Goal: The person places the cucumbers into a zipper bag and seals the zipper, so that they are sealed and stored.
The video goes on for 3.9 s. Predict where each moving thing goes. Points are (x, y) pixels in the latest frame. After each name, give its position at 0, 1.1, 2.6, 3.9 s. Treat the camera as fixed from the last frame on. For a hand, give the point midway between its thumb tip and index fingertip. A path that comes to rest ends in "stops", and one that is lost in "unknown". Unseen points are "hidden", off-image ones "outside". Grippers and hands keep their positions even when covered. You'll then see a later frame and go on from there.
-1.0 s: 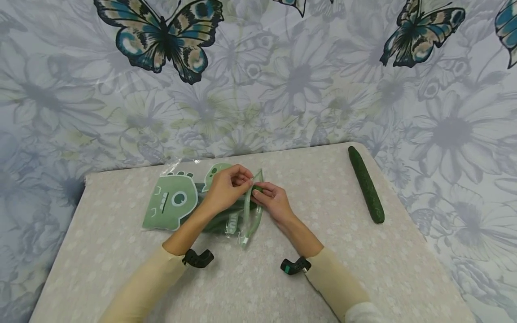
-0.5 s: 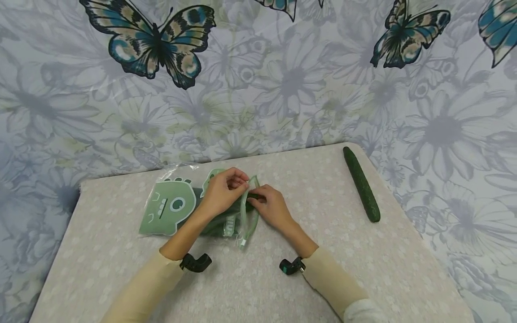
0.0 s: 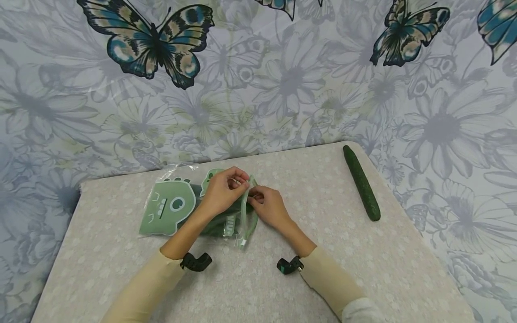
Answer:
dark green cucumber: (362, 183) (362, 181) (356, 173) (284, 191)
right hand: (242, 196) (354, 196) (383, 190) (311, 195)

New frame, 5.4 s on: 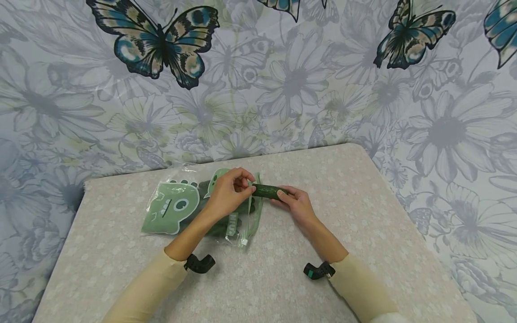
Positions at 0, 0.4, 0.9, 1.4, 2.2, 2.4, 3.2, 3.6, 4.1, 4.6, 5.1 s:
dark green cucumber: (252, 189) (230, 186) (224, 185) (217, 183) stops
left hand: (248, 185) (248, 185) (248, 185) (247, 184) (251, 194) (244, 202) (226, 250) (237, 246) (233, 243) (238, 240) (236, 236)
right hand: (270, 190) (253, 187) (253, 190) (246, 185) (267, 199) (271, 204) (240, 249) (248, 245) (244, 240) (246, 237) (256, 216)

